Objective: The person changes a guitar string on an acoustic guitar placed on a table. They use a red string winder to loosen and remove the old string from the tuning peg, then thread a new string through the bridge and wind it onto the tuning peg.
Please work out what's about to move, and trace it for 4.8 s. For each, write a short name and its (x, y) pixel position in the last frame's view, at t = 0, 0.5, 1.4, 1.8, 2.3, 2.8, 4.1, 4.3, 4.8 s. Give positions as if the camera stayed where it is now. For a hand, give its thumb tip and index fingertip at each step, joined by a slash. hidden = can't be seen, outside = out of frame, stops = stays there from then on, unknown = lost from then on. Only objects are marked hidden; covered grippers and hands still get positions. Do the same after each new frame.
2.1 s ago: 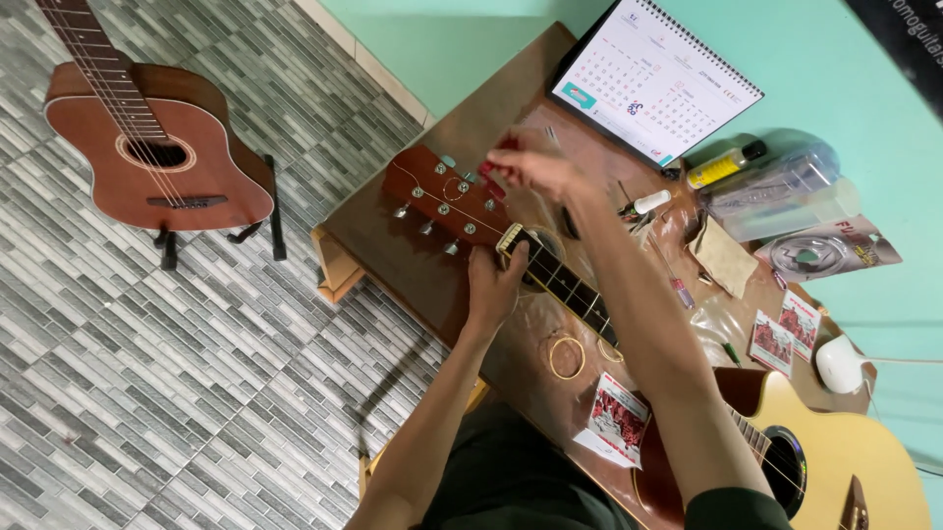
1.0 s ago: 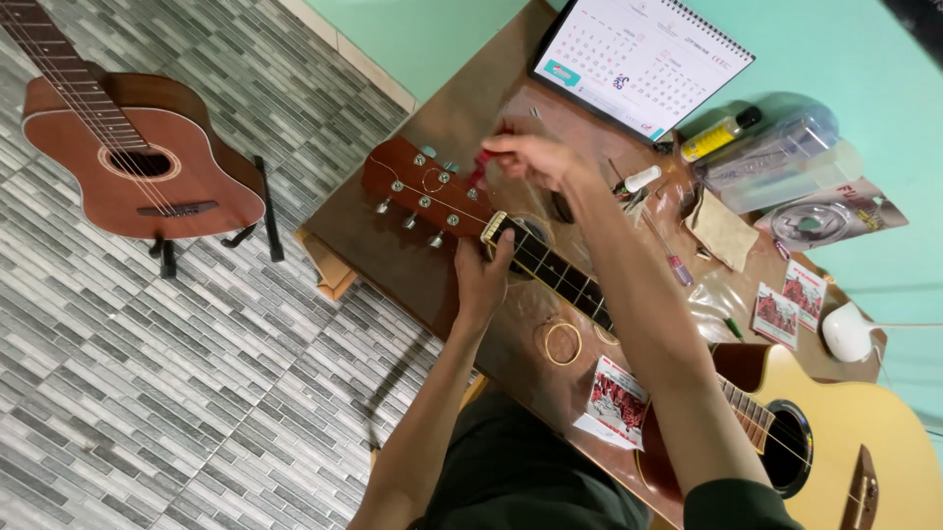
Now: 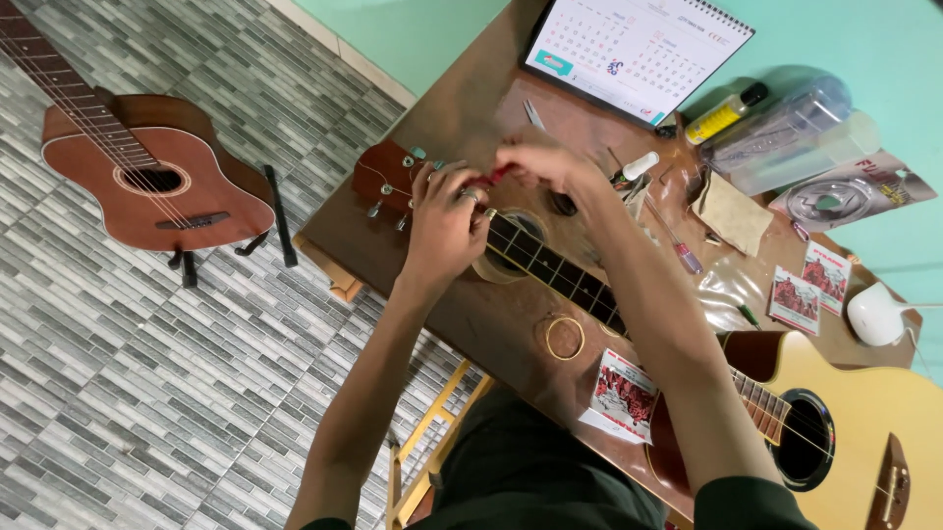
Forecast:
red string winder: (498, 174) (492, 185) (482, 168) (476, 172) (466, 165) (477, 175) (477, 174) (483, 171) (493, 183)
left hand: (475, 215)/(483, 206) (482, 216)/(476, 208) (448, 223)/(439, 183) (446, 221)/(445, 188) stops
right hand: (495, 170)/(511, 170) (485, 175)/(500, 174) (485, 155)/(497, 157) (480, 149)/(506, 160) (448, 147)/(463, 145) (475, 172)/(482, 169) (470, 167)/(479, 169) (487, 155)/(497, 156) (511, 166)/(515, 156)

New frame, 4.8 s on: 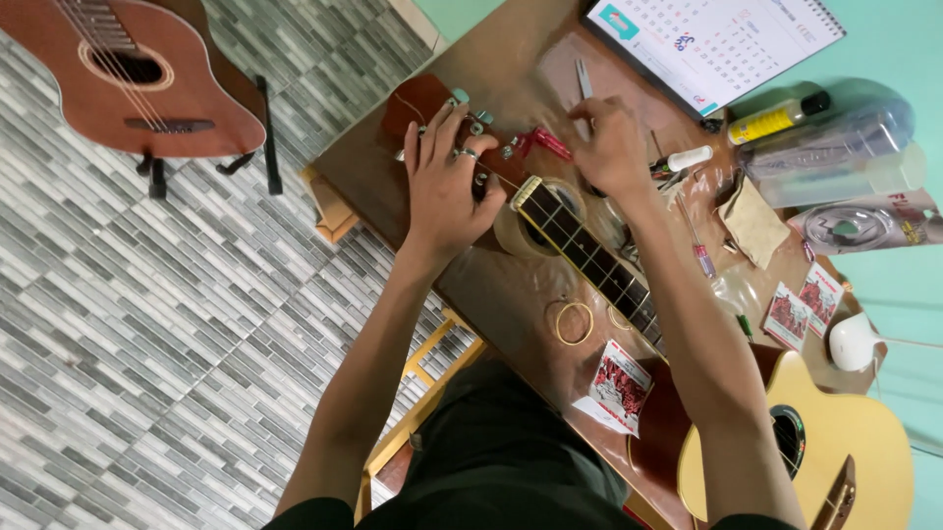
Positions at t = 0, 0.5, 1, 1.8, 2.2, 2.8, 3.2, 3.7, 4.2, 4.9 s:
left hand: (491, 178)/(493, 145) (489, 179)/(490, 150) (491, 179)/(491, 151) (490, 177)/(493, 146) (509, 150)/(511, 140) (521, 148)/(517, 148) (520, 146)/(519, 145) (518, 140)/(517, 145) (521, 145)/(524, 146) (534, 140)/(534, 143)
right hand: (562, 126)/(568, 116) (522, 164)/(519, 170) (528, 150)/(530, 161) (520, 136)/(529, 144) (532, 132)/(539, 133) (516, 129)/(514, 128) (530, 139)/(525, 142) (536, 141)/(528, 145) (538, 147)/(521, 138) (540, 153)/(533, 154)

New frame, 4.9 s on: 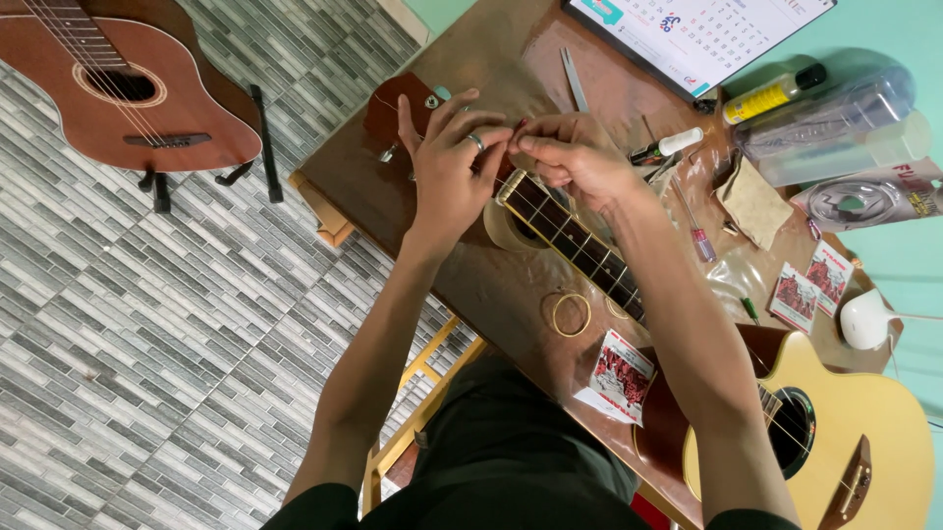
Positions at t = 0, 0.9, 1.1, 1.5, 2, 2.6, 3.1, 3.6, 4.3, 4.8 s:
thin guitar string with curled end: (581, 233) (582, 235) (583, 236) (585, 236) (587, 237) (569, 123) (611, 96) (667, 274) outside outside
left hand: (512, 135)/(512, 138) (501, 146)/(502, 134) (506, 148)/(508, 143) (507, 137)/(506, 138) (496, 139)/(508, 133) (484, 122)/(496, 124) (489, 132)/(506, 127) (680, 276)/(683, 254) outside outside
right hand: (519, 147)/(513, 149) (524, 147)/(515, 142) (518, 150)/(511, 139) (527, 135)/(514, 138) (532, 148)/(528, 146) (570, 123)/(566, 116) (610, 99)/(606, 87) (648, 288)/(652, 280) outside outside

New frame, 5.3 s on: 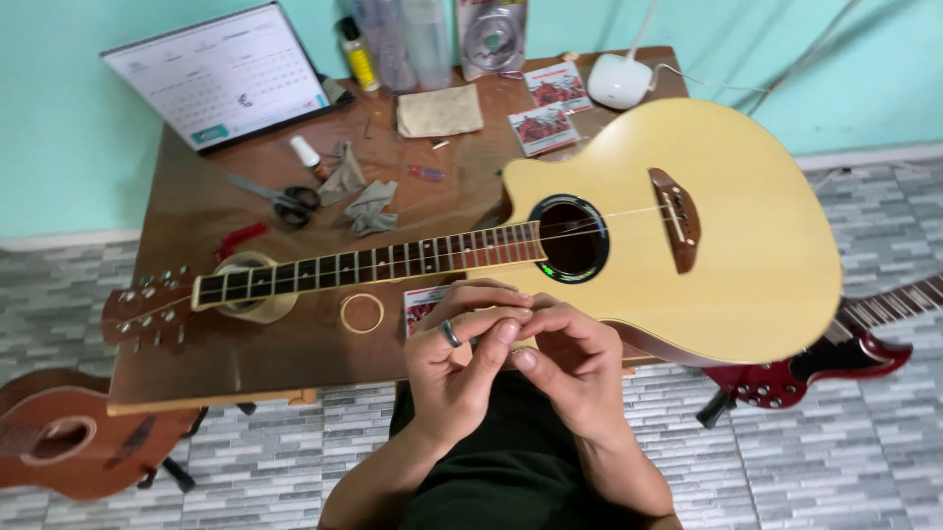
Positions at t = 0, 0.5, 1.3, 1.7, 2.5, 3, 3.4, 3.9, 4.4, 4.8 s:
thin guitar string with curled end: (519, 333) (432, 337) (392, 339) (407, 344) (409, 351) (420, 356) (420, 352) (425, 355) (424, 353) (420, 345)
left hand: (510, 326)/(526, 318) (416, 319)/(419, 303) (375, 338)/(368, 315) (398, 346)/(396, 343) (407, 360)/(391, 353) (415, 366)/(412, 357) (410, 361)/(405, 356) (426, 366)/(414, 365) (428, 367)/(422, 350) (406, 352)/(415, 339)
right hand: (520, 353)/(519, 337) (443, 332)/(441, 312) (411, 348)/(411, 342) (408, 354)/(413, 351) (418, 359)/(420, 357) (419, 350)/(427, 342) (426, 346)/(439, 345) (426, 352)/(439, 350) (420, 351)/(426, 347) (424, 348)/(431, 344)

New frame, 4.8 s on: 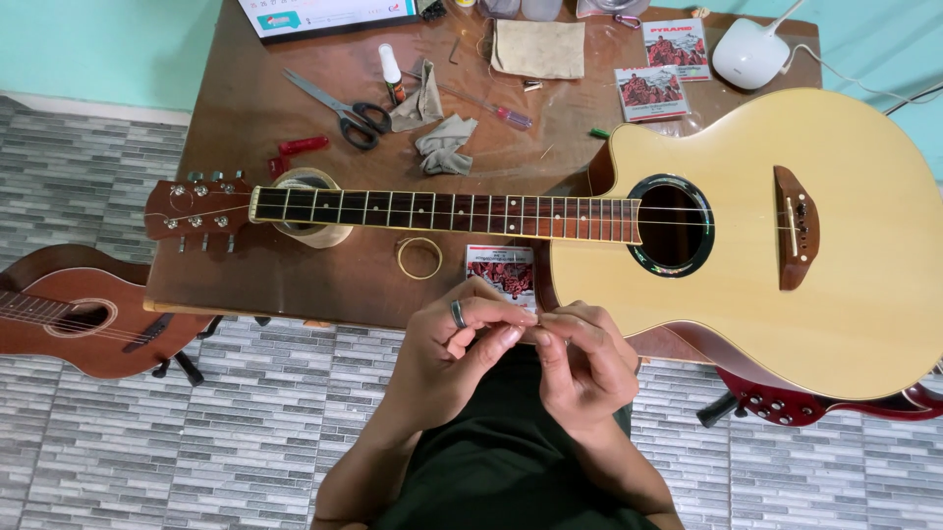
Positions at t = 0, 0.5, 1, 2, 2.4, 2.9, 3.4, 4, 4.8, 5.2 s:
thin guitar string with curled end: (532, 324) (533, 319) (525, 317) (531, 333) (526, 344) (518, 347) (543, 340) (538, 331) (538, 336) (545, 314)
left hand: (518, 329)/(528, 316) (533, 331)/(530, 307) (527, 330)/(531, 310) (527, 332)/(526, 324) (524, 329)/(518, 329) (512, 313)/(509, 315) (516, 329)/(514, 321) (524, 327)/(523, 308) (524, 336)/(523, 321) (545, 326)/(534, 310)
right hand: (537, 328)/(539, 324) (542, 317)/(539, 317) (527, 315)/(534, 312) (540, 335)/(534, 332) (536, 359)/(535, 351) (547, 399)/(537, 398) (570, 337)/(562, 332) (552, 333)/(553, 333) (561, 312)/(562, 322) (552, 310)/(558, 315)

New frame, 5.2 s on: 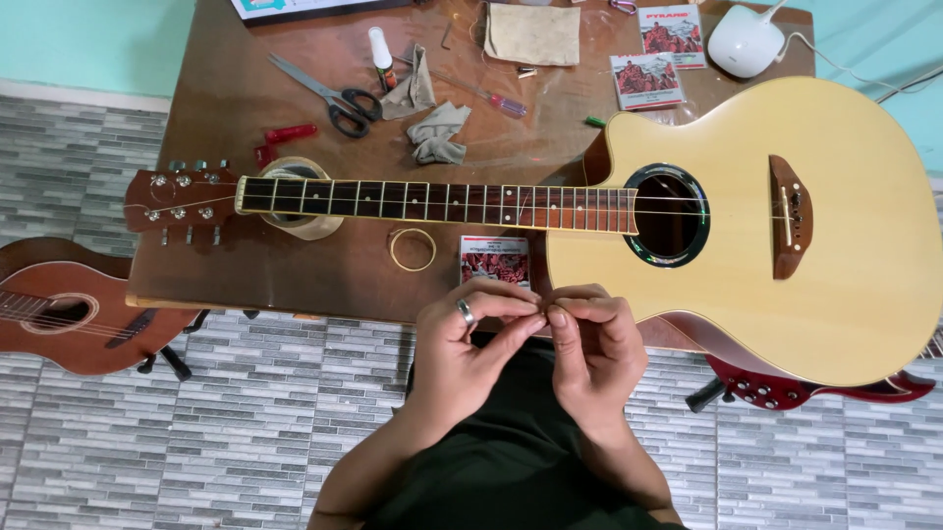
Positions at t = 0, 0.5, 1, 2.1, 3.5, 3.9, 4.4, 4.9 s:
thin guitar string with curled end: (545, 309) (345, 237) (271, 178) (367, 287) (475, 336) (491, 357) (496, 364) (491, 340)
left hand: (546, 322)/(535, 306) (249, 207)/(249, 224) (174, 165)/(177, 175) (370, 290)/(371, 284) (456, 342)/(456, 350) (479, 363)/(473, 362) (482, 386)/(473, 393) (450, 344)/(434, 339)
right hand: (552, 305)/(558, 310) (432, 280)/(433, 279) (366, 180)/(365, 178) (361, 310)/(345, 283) (484, 342)/(489, 334) (504, 367)/(504, 365) (504, 340)/(509, 347) (543, 339)/(548, 341)

